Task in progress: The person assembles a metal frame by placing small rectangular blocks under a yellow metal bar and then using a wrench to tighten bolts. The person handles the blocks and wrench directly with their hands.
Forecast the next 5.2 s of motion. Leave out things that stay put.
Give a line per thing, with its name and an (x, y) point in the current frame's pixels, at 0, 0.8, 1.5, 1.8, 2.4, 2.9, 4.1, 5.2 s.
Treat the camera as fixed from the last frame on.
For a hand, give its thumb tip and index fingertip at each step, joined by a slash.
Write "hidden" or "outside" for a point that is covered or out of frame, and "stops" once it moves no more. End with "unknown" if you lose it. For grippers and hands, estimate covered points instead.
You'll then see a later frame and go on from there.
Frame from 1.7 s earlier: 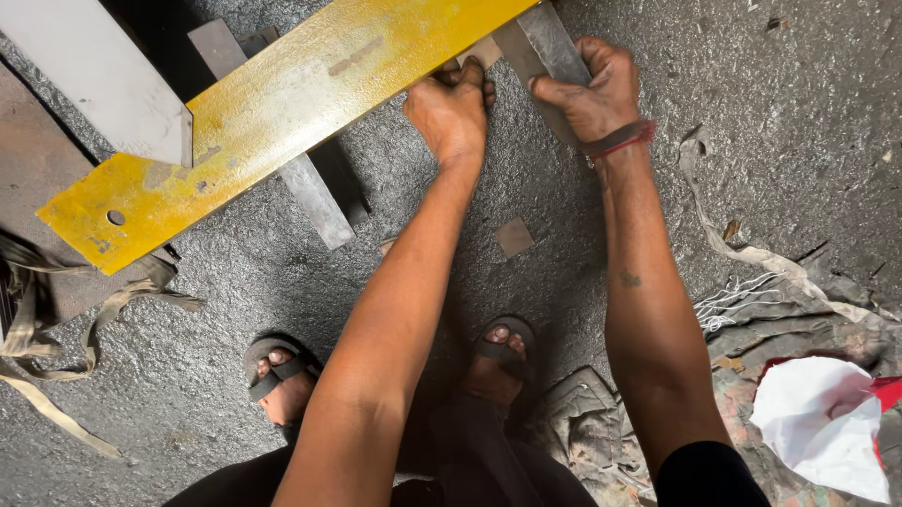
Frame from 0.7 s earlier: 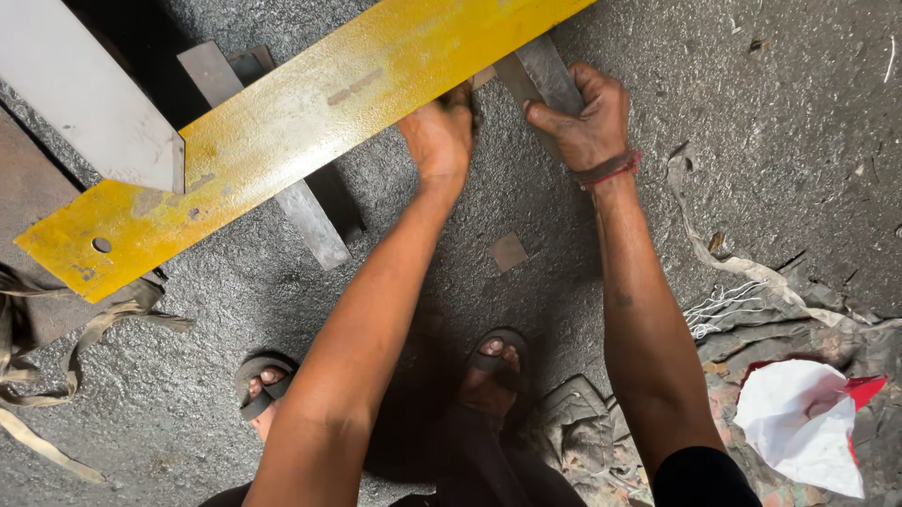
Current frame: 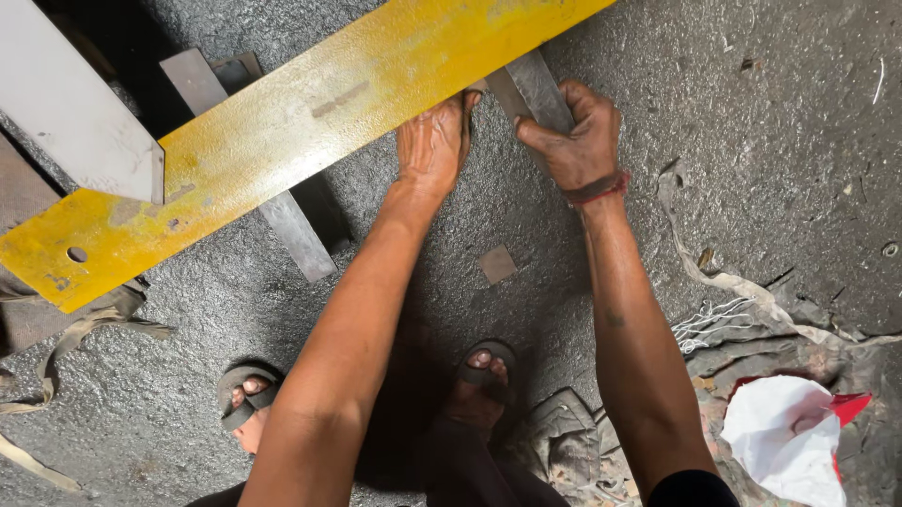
small dark brown square shim: (496, 263) (496, 263) (496, 263) (494, 272) (467, 301) (555, 210) hidden (526, 158)
thick dark steel bar: (530, 93) (531, 88) (543, 136) (543, 136) (543, 136) (524, 94) (526, 81) (537, 130)
left hand: (473, 94)/(463, 92) (471, 89)/(463, 83) (422, 289)/(428, 269) (383, 301)/(403, 272) (452, 300)/(461, 283) (576, 184)/(616, 157) (566, 172)/(577, 157) (142, 334)/outside
right hand: (524, 119)/(538, 117) (525, 119)/(542, 117) (518, 238)/(551, 228) (472, 291)/(503, 261) (459, 330)/(480, 290) (544, 223)/(568, 210) (543, 184)/(603, 169) outside

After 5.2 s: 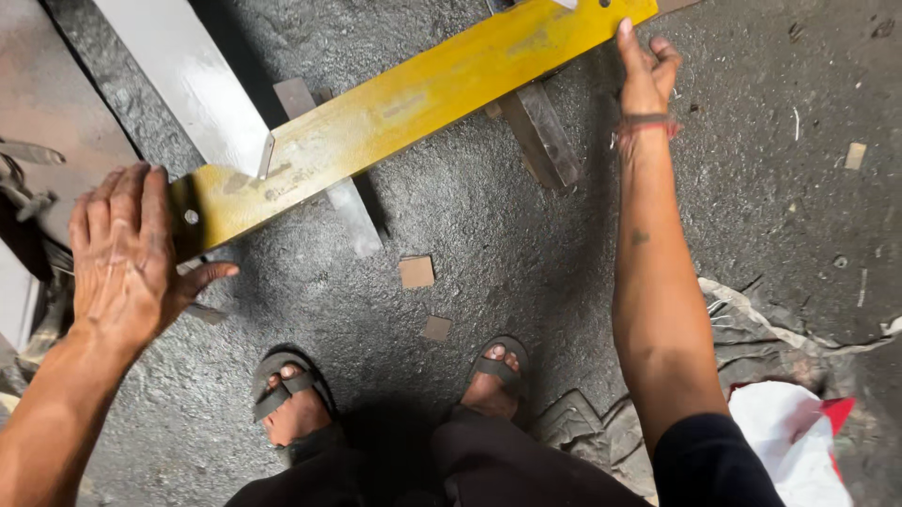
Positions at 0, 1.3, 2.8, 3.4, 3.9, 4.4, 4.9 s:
left hand: (233, 273)/(156, 165) (245, 254)/(190, 163) (239, 252)/(164, 186) (185, 186)/(187, 191) (291, 276)/(277, 245) (233, 248)/(243, 257) (229, 245)/(245, 235)
right hand: (627, 28)/(645, 36) (639, 5)/(610, 35) (334, 248)/(335, 210) (351, 257)/(365, 206) (431, 262)/(441, 248) (436, 269)/(444, 255) (460, 232)/(478, 218)

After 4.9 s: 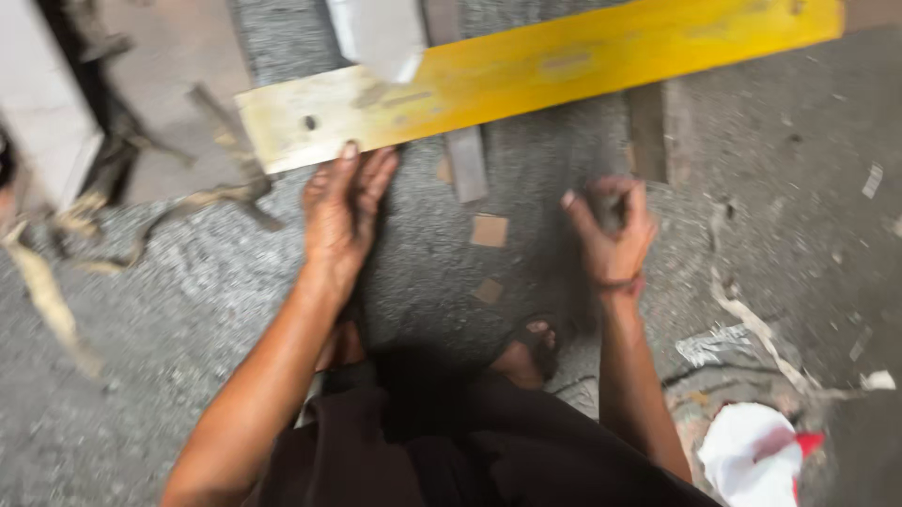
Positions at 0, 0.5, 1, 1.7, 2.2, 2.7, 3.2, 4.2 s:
left hand: (346, 151)/(358, 145) (344, 154)/(356, 152) (394, 196)/(393, 176) (353, 137)/(360, 121) (381, 175)/(373, 138) (403, 159)/(396, 117) (401, 149)/(392, 108) (362, 286)/(362, 270)
right hand: (571, 200)/(599, 190) (618, 149)/(648, 145) (768, 83)/(798, 55) (755, 71)/(787, 43) (727, 86)/(767, 77) (602, 139)/(631, 126) (580, 149)/(604, 139) (451, 334)/(457, 315)

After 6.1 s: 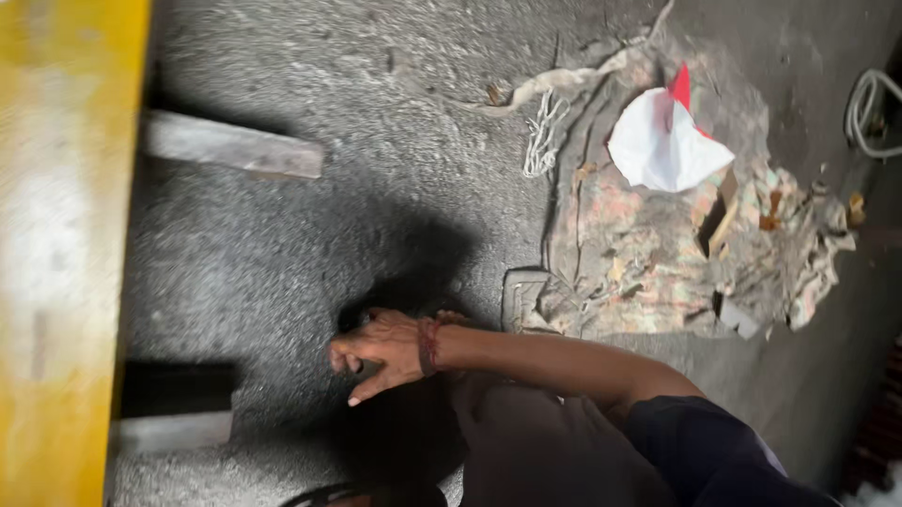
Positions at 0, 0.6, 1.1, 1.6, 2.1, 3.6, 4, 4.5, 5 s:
silver open-end wrench: hidden hidden hidden hidden outside hidden hidden (191, 408) (251, 343)
right hand: (354, 405)/(340, 368) (602, 301)/(612, 305) (572, 253)/(567, 255) (503, 174)/(507, 174) outside unknown

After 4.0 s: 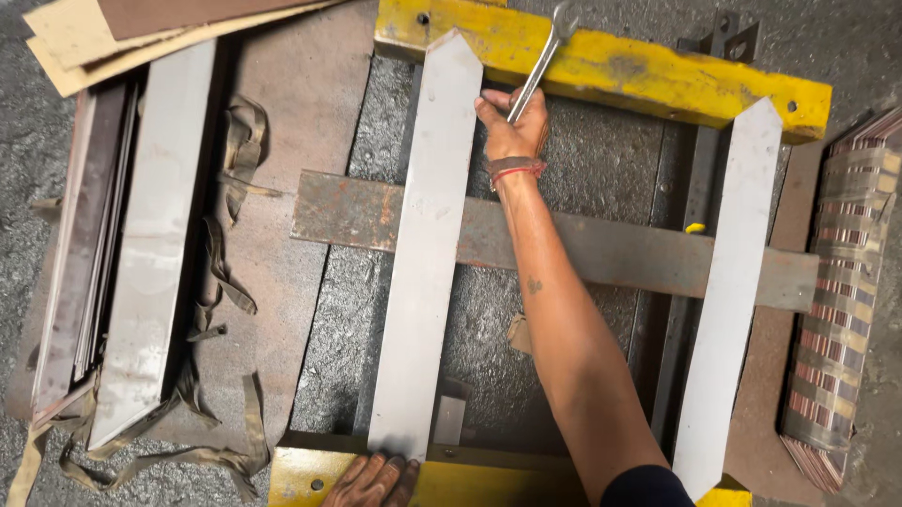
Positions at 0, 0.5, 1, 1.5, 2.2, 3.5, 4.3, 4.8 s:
silver open-end wrench: (537, 73) outside outside outside outside (460, 357) (465, 343) hidden
left hand: (407, 490)/(414, 460) (391, 506)/(412, 459) (393, 502)/(412, 454) stops
right hand: (480, 99)/(510, 95) outside outside outside outside (428, 406)/(450, 402) (433, 401)/(456, 395) (495, 400)/(507, 382)

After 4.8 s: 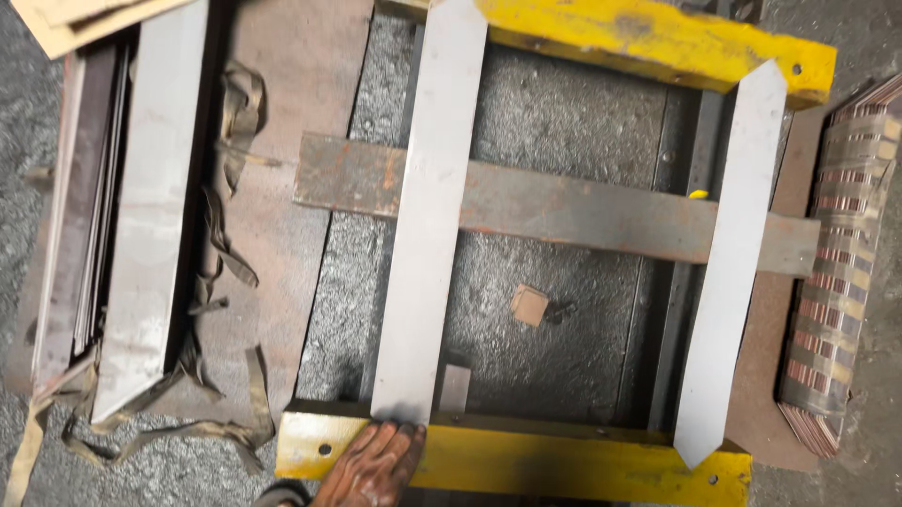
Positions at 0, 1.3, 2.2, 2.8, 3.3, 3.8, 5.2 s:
silver open-end wrench: hidden (517, 95) outside outside (583, 86) (545, 24) (789, 418)
left hand: (401, 470)/(415, 432) (412, 456)/(418, 431) (398, 467)/(418, 423) (398, 464)/(419, 420) (399, 473)/(416, 429) (411, 450)/(412, 439) outside
right hand: (499, 366)/(511, 349) (471, 139)/(500, 143) outside outside (519, 123)/(559, 135) (491, 47)/(517, 48) (737, 432)/(758, 429)

